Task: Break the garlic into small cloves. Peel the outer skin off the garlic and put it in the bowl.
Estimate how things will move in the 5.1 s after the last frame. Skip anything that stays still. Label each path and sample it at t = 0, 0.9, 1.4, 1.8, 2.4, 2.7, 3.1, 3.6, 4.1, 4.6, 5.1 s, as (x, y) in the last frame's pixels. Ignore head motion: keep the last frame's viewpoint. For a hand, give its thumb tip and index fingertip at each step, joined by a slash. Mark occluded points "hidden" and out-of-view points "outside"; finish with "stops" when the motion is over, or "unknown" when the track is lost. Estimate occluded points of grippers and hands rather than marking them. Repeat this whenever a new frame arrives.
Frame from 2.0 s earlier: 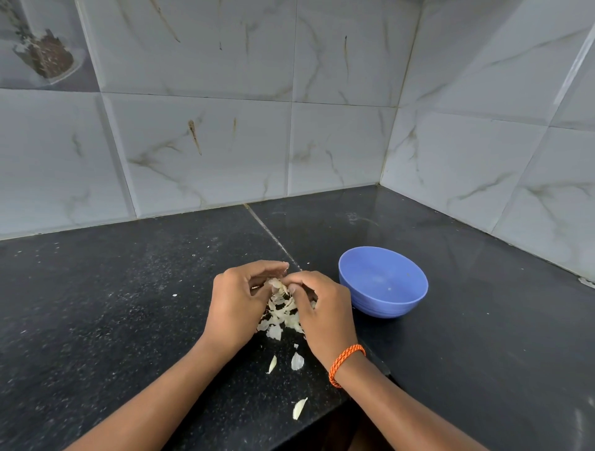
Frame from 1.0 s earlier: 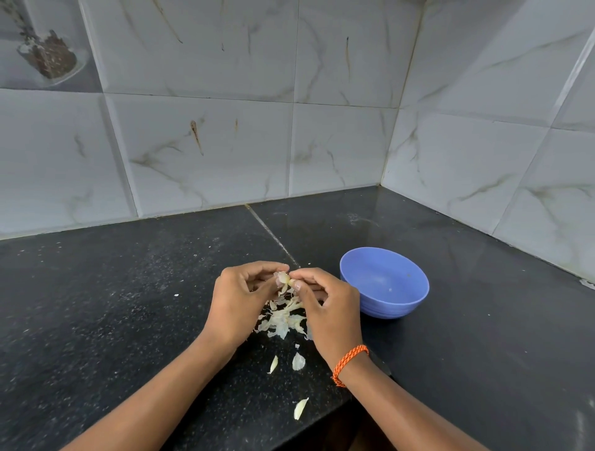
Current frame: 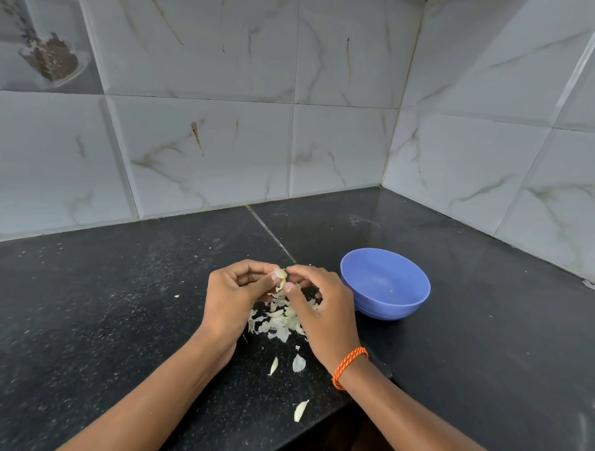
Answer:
pile of garlic cloves and skins: (281, 320) (281, 320) (281, 320) (281, 320) (281, 320) (281, 320) (284, 322) (260, 324) (262, 328) (258, 327) (261, 334)
left hand: (276, 276)/(278, 272) (278, 278)/(281, 283) (282, 281)/(285, 281) (269, 303)/(272, 307) (273, 322)/(276, 329) (282, 368)/(284, 353) (274, 309)/(277, 310) (241, 292)/(267, 281) (244, 297)/(265, 291) (243, 295)/(262, 291) (221, 296)/(262, 287)
right hand: (288, 284)/(287, 270) (303, 280)/(292, 275) (302, 287)/(290, 286) (287, 361)/(280, 352) (292, 353)/(281, 351) (306, 333)/(303, 316) (315, 298)/(302, 288) (286, 307)/(275, 294) (287, 334)/(292, 301) (300, 288)/(289, 283) (280, 287)/(274, 284)

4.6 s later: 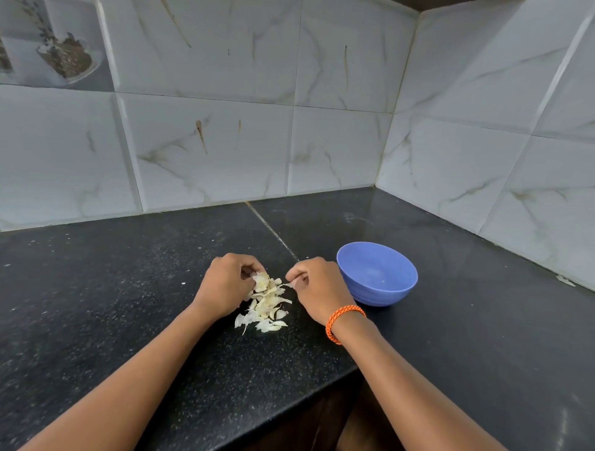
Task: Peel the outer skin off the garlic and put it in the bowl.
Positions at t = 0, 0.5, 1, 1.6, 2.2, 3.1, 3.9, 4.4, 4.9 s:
small garlic clove: hidden hidden (286, 267) (289, 275) (284, 269) (290, 278) (295, 277) (291, 280) (287, 279)
left hand: (246, 283)/(264, 280) (225, 284)/(263, 276) (258, 260)/(275, 258) (291, 275)/(292, 274) (278, 264)/(281, 273) (284, 277)/(292, 273) (277, 279)/(284, 272) (291, 279)/(291, 277) (281, 277)/(283, 278)
right hand: (299, 276)/(289, 272) (280, 276)/(275, 274) (295, 270)/(288, 272) (287, 279)/(293, 272) (290, 278)/(286, 270) (286, 281)/(289, 275) (302, 273)/(297, 271) (296, 279)/(297, 277) (295, 279)/(293, 275)

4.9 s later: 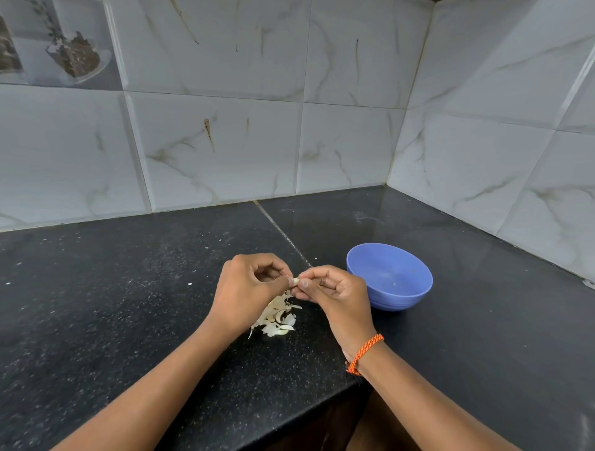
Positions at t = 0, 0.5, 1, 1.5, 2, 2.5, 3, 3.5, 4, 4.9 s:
small garlic clove: (295, 282) (297, 282) (298, 278) (297, 277) (299, 275) (299, 274) (302, 274) (307, 274) (307, 271) (298, 276)
left hand: (288, 280)/(290, 280) (295, 282)/(294, 280) (296, 282)/(294, 271) (296, 280)/(295, 269) (294, 275)/(296, 276) (295, 274)/(294, 282) (295, 273)/(292, 281) (284, 271)/(284, 277) (280, 278)/(276, 278) (295, 275)/(293, 283)
right hand: (303, 282)/(301, 277) (306, 278)/(299, 276) (302, 281)/(298, 272) (301, 281)/(300, 273) (304, 277)/(306, 271) (305, 276)/(306, 273) (305, 278)/(305, 264) (305, 282)/(307, 265) (312, 273)/(308, 266) (305, 277)/(300, 270)

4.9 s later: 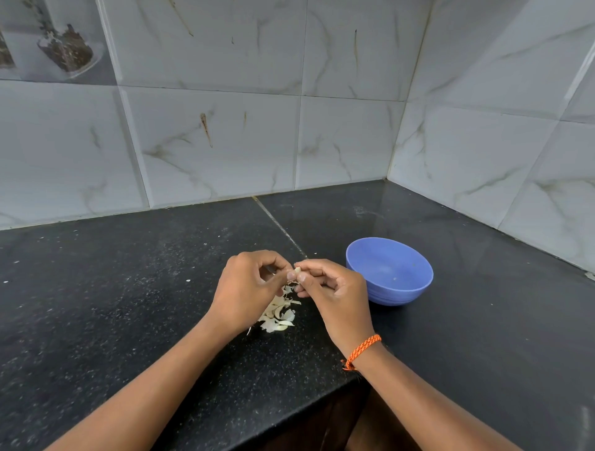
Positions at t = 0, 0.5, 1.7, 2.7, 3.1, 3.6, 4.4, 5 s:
small garlic clove: (297, 272) (298, 271) (296, 269) (297, 274) (302, 274) (302, 281) (301, 281) (294, 283)
left hand: (294, 270)/(291, 278) (291, 269)/(294, 274) (294, 268)/(294, 267) (289, 274)/(293, 274) (292, 273)/(295, 275) (281, 265)/(293, 263) (299, 283)/(301, 283) (289, 276)/(294, 274)
right hand: (303, 273)/(299, 265) (304, 271)/(304, 271) (300, 273)/(296, 267) (306, 274)/(299, 270) (308, 272)/(301, 266) (307, 279)/(306, 278) (299, 284)/(299, 279) (302, 281)/(296, 278)

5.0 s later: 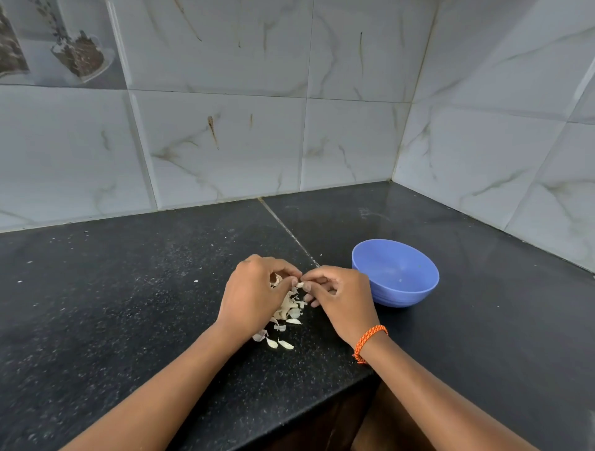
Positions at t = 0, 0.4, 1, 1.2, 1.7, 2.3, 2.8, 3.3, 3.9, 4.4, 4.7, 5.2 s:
small garlic clove: hidden hidden hidden hidden hidden (302, 281) (302, 279) (303, 277) (307, 279) (305, 278) (304, 277) (312, 272)
left hand: (296, 277)/(301, 275) (290, 278)/(296, 279) (289, 288)/(292, 289) (287, 282)/(292, 286) (288, 283)/(293, 287) (296, 280)/(301, 280) (300, 280)/(296, 281) (295, 274)/(297, 280) (301, 273)/(306, 277) (298, 274)/(303, 279) (298, 273)/(302, 276) (292, 270)/(296, 274)
right hand: (308, 282)/(303, 279) (321, 271)/(309, 272) (298, 301)/(302, 301) (297, 299)/(302, 300) (290, 303)/(293, 300) (313, 279)/(308, 280) (305, 281)/(305, 270) (307, 280)/(304, 272) (315, 273)/(311, 275) (316, 275)/(309, 274) (311, 275)/(309, 271) (332, 274)/(326, 280)

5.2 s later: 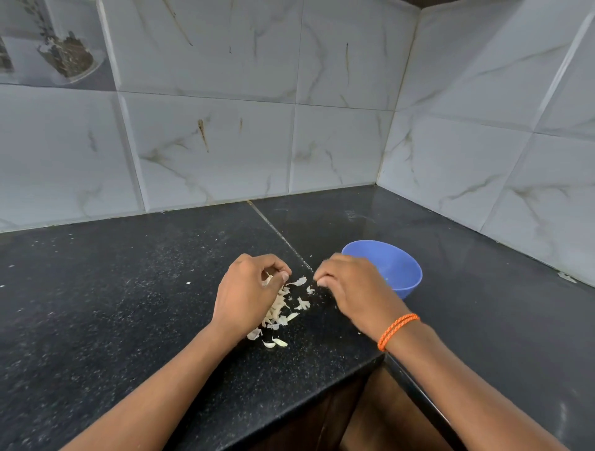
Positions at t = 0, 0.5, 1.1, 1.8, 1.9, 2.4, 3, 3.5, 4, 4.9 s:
left hand: (285, 270)/(289, 274) (291, 276)/(298, 276) (300, 284)/(301, 282) (290, 275)/(288, 271) stops
right hand: (323, 273)/(317, 279) (316, 262)/(310, 264) (300, 283)/(304, 271) (308, 276)/(299, 270) (304, 284)/(298, 272) (302, 282)/(298, 276) (303, 285)/(300, 257) (301, 284)/(303, 258) (307, 278)/(304, 255) (300, 278)/(306, 268)

